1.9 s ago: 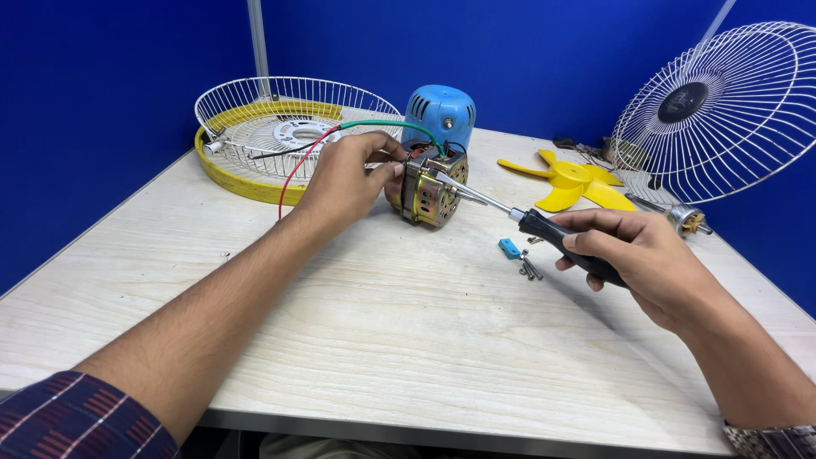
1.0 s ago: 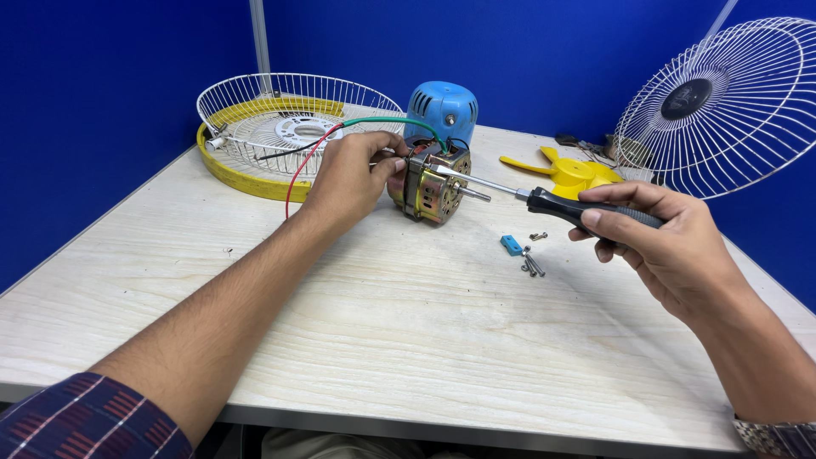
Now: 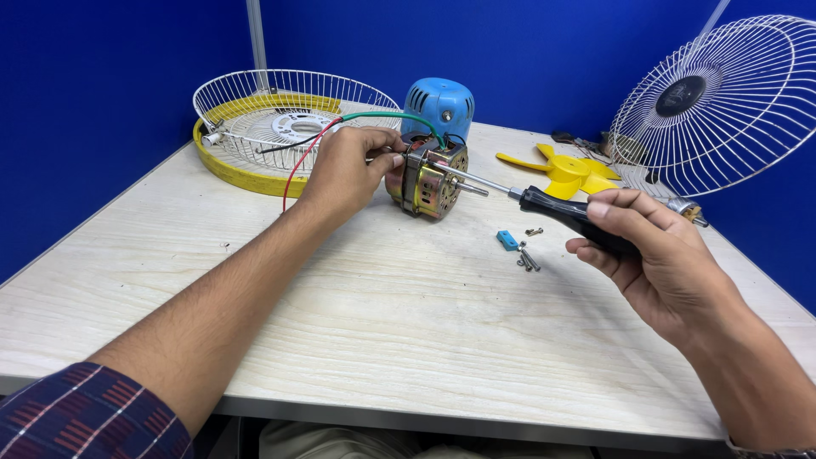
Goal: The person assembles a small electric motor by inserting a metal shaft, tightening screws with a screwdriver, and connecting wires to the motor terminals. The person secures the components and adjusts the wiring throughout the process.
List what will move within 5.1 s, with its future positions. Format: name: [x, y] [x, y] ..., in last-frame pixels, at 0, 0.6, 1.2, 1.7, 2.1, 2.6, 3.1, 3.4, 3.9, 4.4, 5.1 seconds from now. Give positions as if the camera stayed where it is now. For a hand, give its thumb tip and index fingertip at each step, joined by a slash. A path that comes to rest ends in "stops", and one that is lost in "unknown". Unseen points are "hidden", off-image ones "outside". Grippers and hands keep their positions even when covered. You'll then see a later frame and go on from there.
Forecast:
right hand: [603, 208]/[596, 203] [597, 219]/[599, 201] [609, 210]/[600, 195] [611, 213]/[608, 199] [632, 196]/[614, 217] [614, 215]/[611, 224] [616, 205]/[603, 232] [617, 206]/[603, 217] [610, 210]/[608, 208] [605, 224]/[609, 216] [617, 209]/[607, 230]

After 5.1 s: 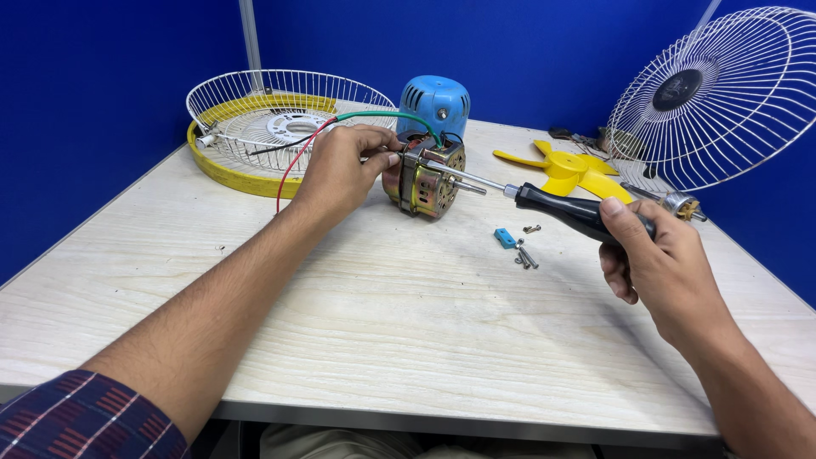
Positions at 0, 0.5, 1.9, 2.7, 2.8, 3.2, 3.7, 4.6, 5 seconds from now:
right hand: [613, 207]/[603, 228] [613, 215]/[611, 203] [617, 206]/[609, 223] [623, 207]/[615, 222] [624, 199]/[611, 224] [623, 206]/[605, 229] [614, 213]/[606, 213] [618, 220]/[612, 226] [619, 217]/[612, 225]

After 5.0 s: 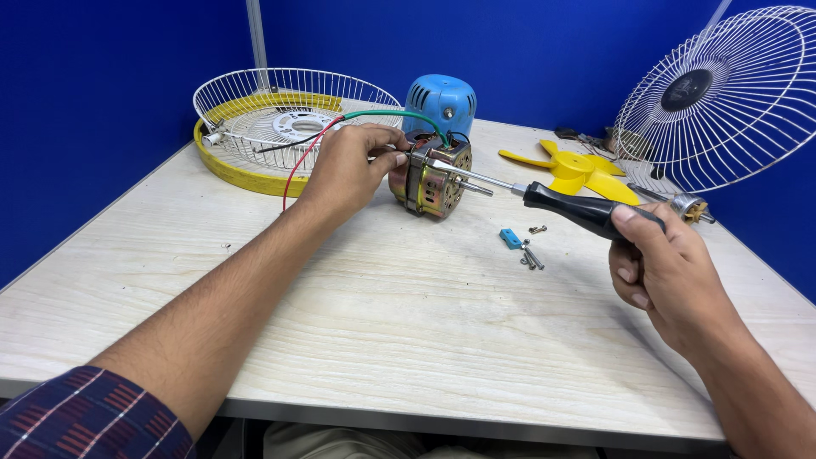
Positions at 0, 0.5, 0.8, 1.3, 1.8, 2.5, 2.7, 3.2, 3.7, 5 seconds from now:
right hand: [626, 216]/[618, 224] [635, 209]/[612, 234] [629, 212]/[621, 225] [635, 205]/[612, 228] [625, 217]/[614, 214] [635, 213]/[615, 245] [617, 226]/[617, 225] [624, 218]/[614, 232] [614, 219]/[608, 222] [631, 207]/[617, 229]

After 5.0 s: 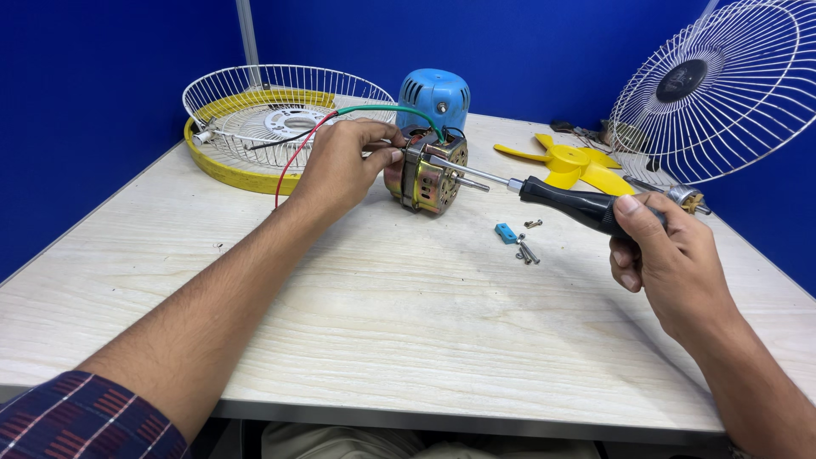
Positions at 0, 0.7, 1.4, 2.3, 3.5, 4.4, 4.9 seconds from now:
right hand: [626, 201]/[612, 223] [626, 201]/[613, 224] [628, 201]/[617, 224] [631, 206]/[619, 205] [621, 206]/[613, 202] [624, 210]/[622, 209] [615, 220]/[616, 205]

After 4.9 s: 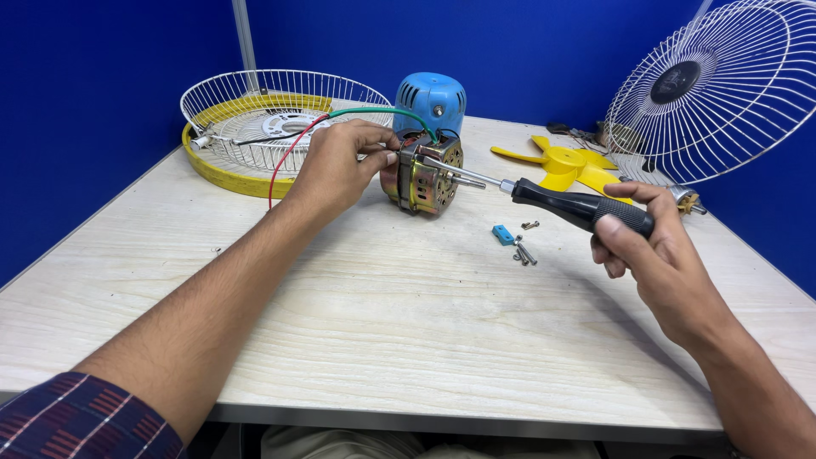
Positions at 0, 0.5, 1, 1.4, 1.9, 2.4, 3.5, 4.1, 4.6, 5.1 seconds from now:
right hand: [610, 220]/[611, 205] [623, 201]/[615, 209] [618, 211]/[603, 219] [616, 208]/[603, 207] [620, 207]/[605, 223] [609, 211]/[613, 218] [620, 206]/[609, 204] [624, 211]/[613, 203] stops

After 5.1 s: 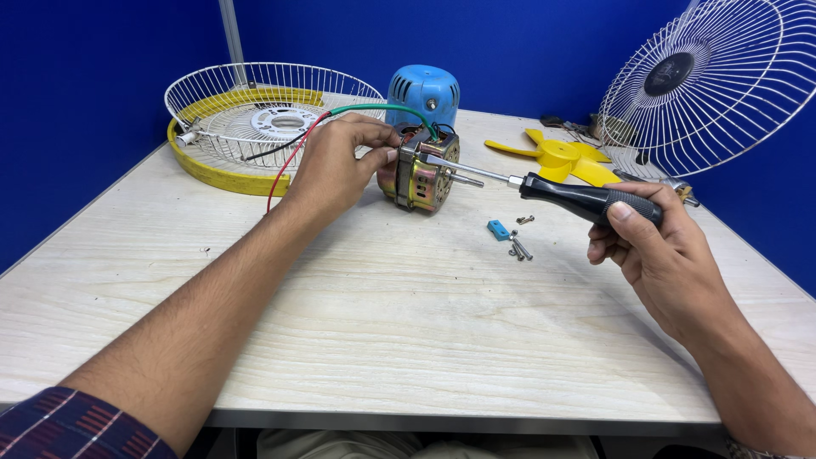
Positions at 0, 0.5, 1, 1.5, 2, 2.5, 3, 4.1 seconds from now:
right hand: [619, 209]/[609, 196] [619, 209]/[610, 197] [624, 199]/[615, 192] [625, 211]/[610, 207] [620, 203]/[609, 208] [627, 194]/[613, 217] [629, 191]/[606, 211] [611, 217]/[625, 183]

